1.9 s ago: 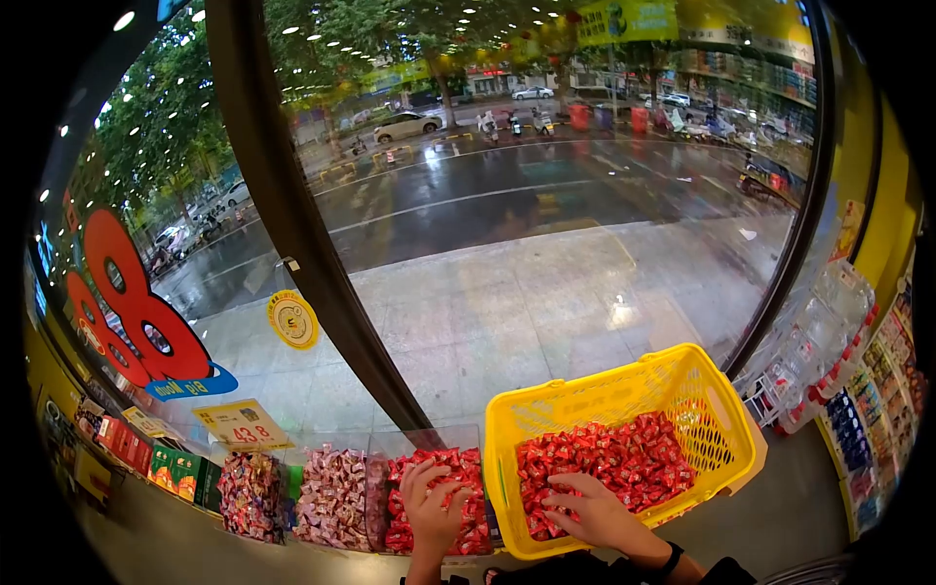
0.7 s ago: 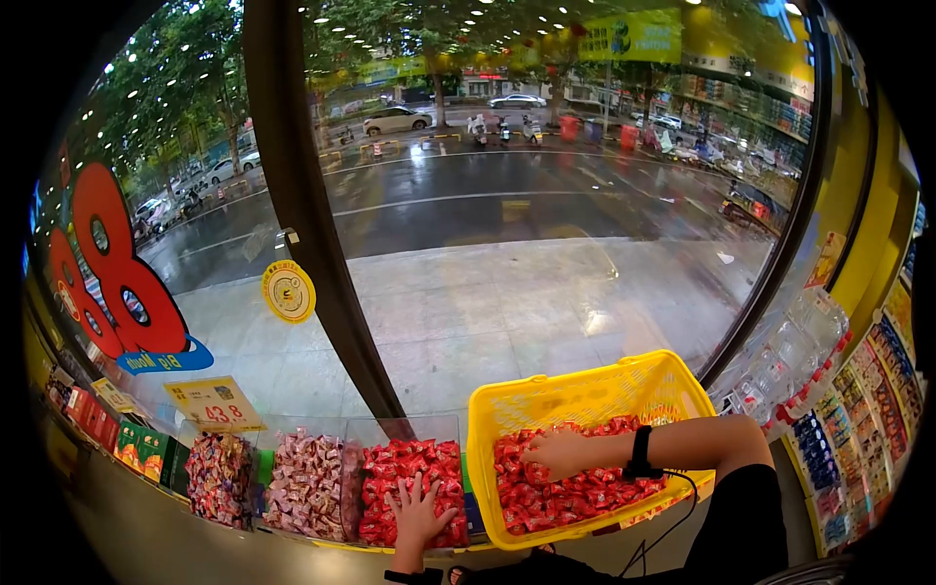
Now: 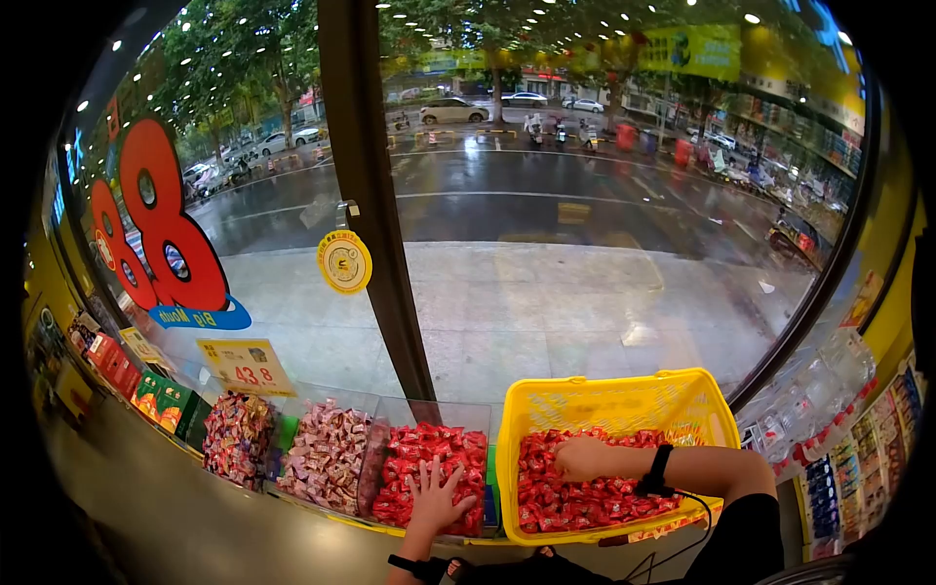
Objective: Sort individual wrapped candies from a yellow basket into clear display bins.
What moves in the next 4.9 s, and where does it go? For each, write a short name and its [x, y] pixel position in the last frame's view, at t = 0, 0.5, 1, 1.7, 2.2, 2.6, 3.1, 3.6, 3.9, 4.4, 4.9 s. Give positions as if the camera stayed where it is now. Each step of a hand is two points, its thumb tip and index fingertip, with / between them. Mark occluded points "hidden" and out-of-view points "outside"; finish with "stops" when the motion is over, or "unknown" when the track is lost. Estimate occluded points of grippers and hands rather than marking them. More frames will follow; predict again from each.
left hand: [476, 499]/[460, 467] [525, 517]/[521, 481] [528, 524]/[531, 506] [448, 479]/[443, 462] [459, 500]/[449, 484] [455, 500]/[445, 483] [468, 492]/[462, 473] [535, 518]/[538, 504] [552, 521]/[557, 504] [454, 480]/[450, 469] [479, 505]/[475, 467]
right hand: [566, 479]/[565, 476] [558, 515]/[554, 508] [540, 518]/[537, 507] [534, 522]/[530, 511] [571, 480]/[564, 460] [567, 491]/[565, 481] [542, 493]/[548, 476] [553, 522]/[561, 499] [560, 520]/[564, 501] [566, 509]/[563, 494] [565, 506]/[564, 492]

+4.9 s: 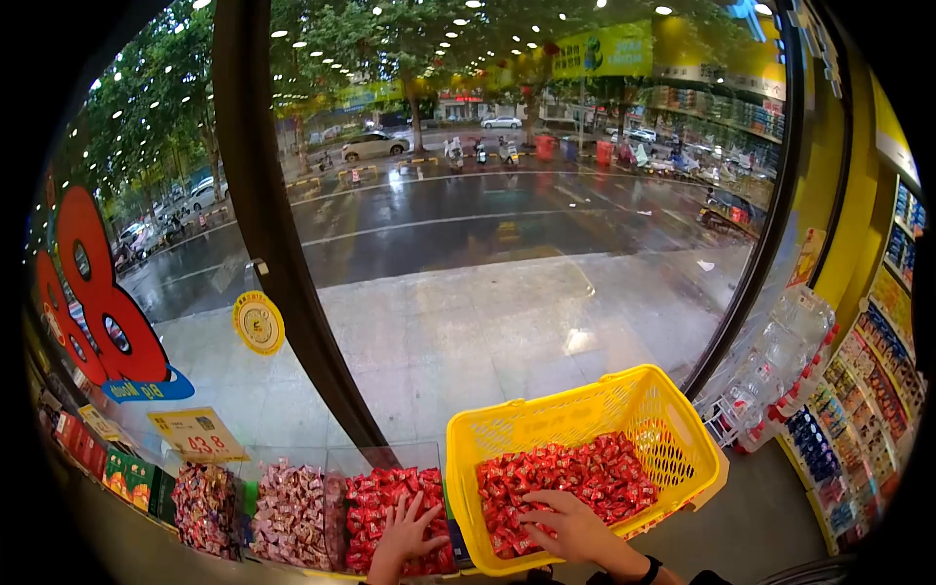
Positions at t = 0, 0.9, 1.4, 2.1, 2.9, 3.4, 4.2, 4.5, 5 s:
red wrapped candy: hidden hidden hidden hidden [541, 541] [398, 532] hidden hidden hidden
left hand: [450, 541]/[437, 504] [484, 530]/[476, 495] [626, 431]/[629, 406] [625, 469]/[617, 461] [537, 553]/[536, 534] [406, 535]/[395, 529] [401, 534]/[390, 530] [413, 521]/[403, 511] [491, 542]/[489, 524]
right hand: [529, 530]/[524, 517] [565, 523]/[564, 510] [659, 479]/[660, 468] [658, 477]/[660, 461] [548, 545]/[548, 531] [532, 540]/[529, 526] [525, 521]/[517, 514] [513, 511]/[512, 502] [510, 539]/[509, 526]

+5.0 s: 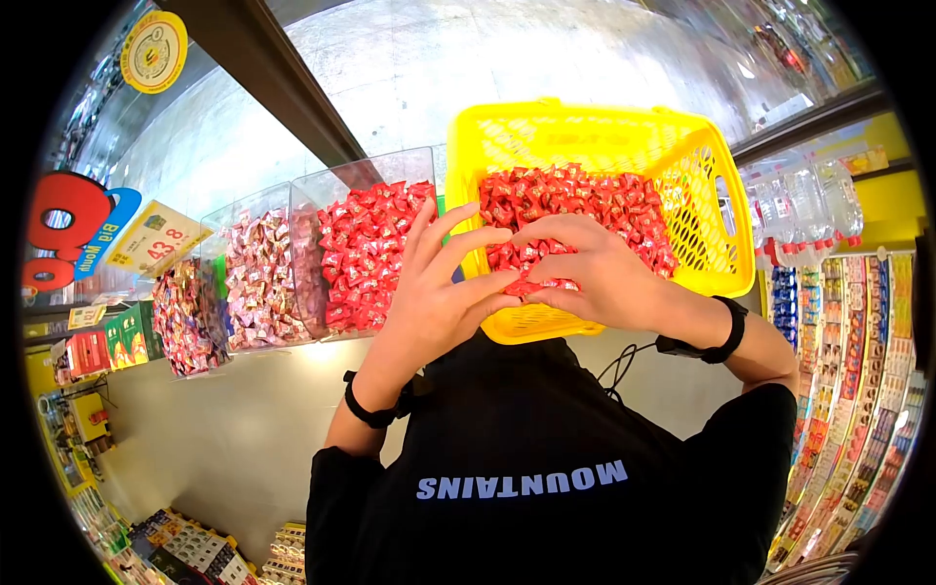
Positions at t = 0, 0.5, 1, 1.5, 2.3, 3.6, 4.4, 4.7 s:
left hand: [509, 303]/[510, 277] [374, 277]/[363, 272] [373, 278]/[362, 271] [441, 260]/[435, 245] [485, 304]/[474, 272] [381, 275]/[368, 273] [452, 262]/[443, 227] [467, 256]/[464, 239]
right hand: [535, 301]/[536, 283] [526, 299]/[509, 272] [519, 285]/[513, 277] [531, 308]/[502, 282] [506, 302]/[484, 275] [523, 227]/[499, 208] [523, 280]/[476, 243] [525, 300]/[472, 259]

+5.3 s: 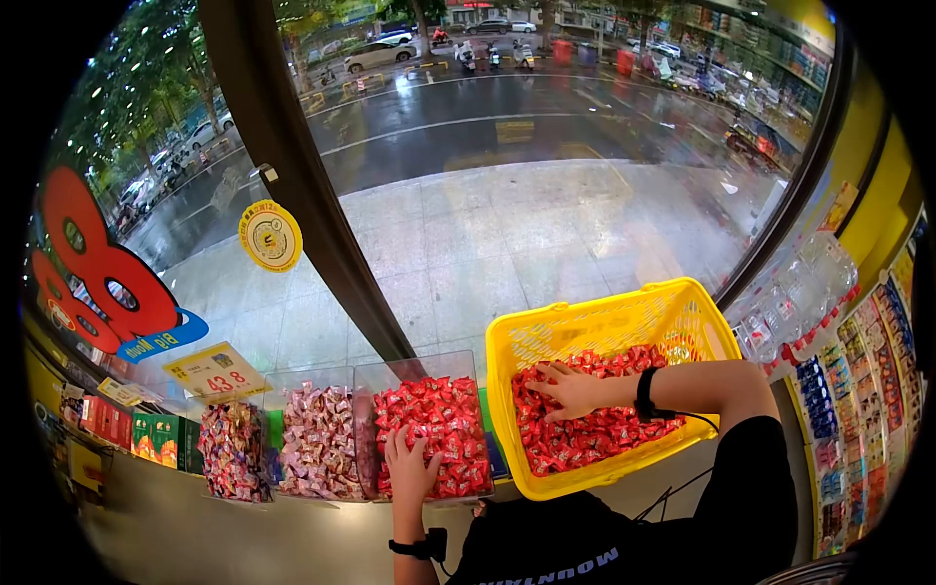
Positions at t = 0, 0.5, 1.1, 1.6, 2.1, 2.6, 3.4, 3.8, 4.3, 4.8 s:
red wrapped candy: hidden hidden hidden hidden [545, 437] [486, 427] hidden hidden hidden hidden
red wrapped candy: hidden hidden hidden hidden hidden hidden hidden hidden [538, 440] [476, 440]
left hand: [439, 456]/[424, 442] [444, 455]/[426, 434] [447, 454]/[430, 430] [490, 441]/[477, 413] [534, 446]/[533, 431] [477, 434]/[469, 429] [432, 458]/[419, 450] [511, 453]/[501, 431] [526, 450]/[525, 440] [468, 445]/[459, 442]
right hand: [548, 422]/[526, 384] [566, 433]/[542, 424] [558, 422]/[551, 416] [553, 424]/[545, 419] [550, 449]/[545, 434] [544, 436]/[529, 420] [544, 456]/[539, 440] [549, 457]/[544, 438] [548, 448]/[543, 437] [547, 439]/[536, 427]

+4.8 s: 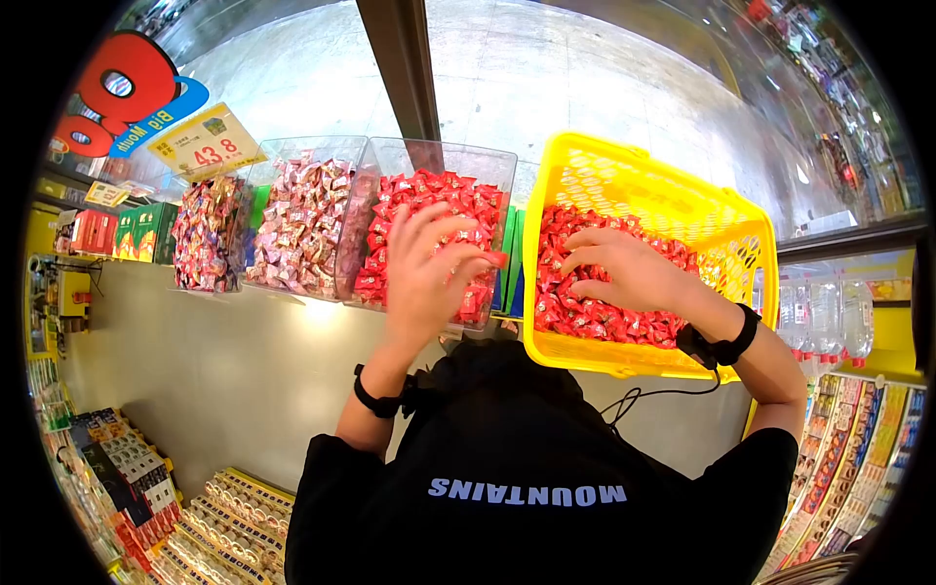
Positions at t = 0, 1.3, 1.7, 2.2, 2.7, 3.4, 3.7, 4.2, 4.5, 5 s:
red wrapped candy: hidden hidden [573, 299] [558, 288] hidden hidden hidden hidden hidden hidden
left hand: [483, 263]/[475, 256] [472, 275]/[472, 254] [553, 307]/[560, 292] [547, 297]/[544, 278] [417, 215]/[411, 203] [423, 268]/[426, 254] [446, 283]/[447, 272] [450, 282]/[451, 273] [455, 281]/[457, 268] [523, 313]/[541, 283]
right hand: [577, 293]/[567, 273] [566, 298]/[554, 289] [570, 317]/[565, 299] [568, 303]/[560, 279] [572, 285]/[562, 258] [572, 306]/[557, 276] [572, 291]/[560, 274] [575, 286]/[572, 272] [578, 278]/[580, 264] [569, 304]/[573, 293]

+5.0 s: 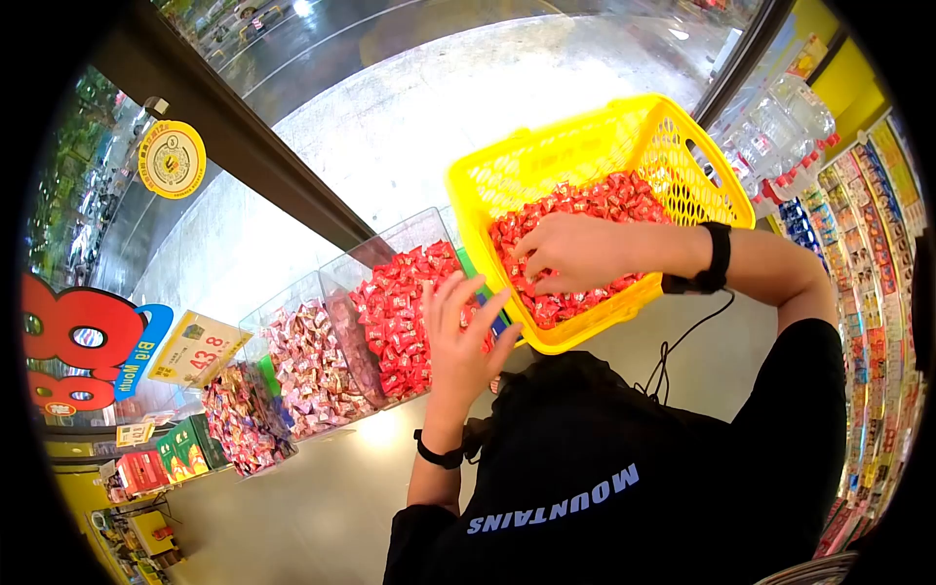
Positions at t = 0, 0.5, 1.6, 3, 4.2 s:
left hand: [513, 325]/[506, 294] [505, 332]/[503, 317] [408, 379]/[404, 372] [528, 298]/[519, 278] [427, 296]/[422, 276]
right hand: [544, 293]/[543, 281] [522, 342]/[511, 320] [564, 279]/[555, 268] [542, 287]/[536, 277] [643, 286]/[638, 273]

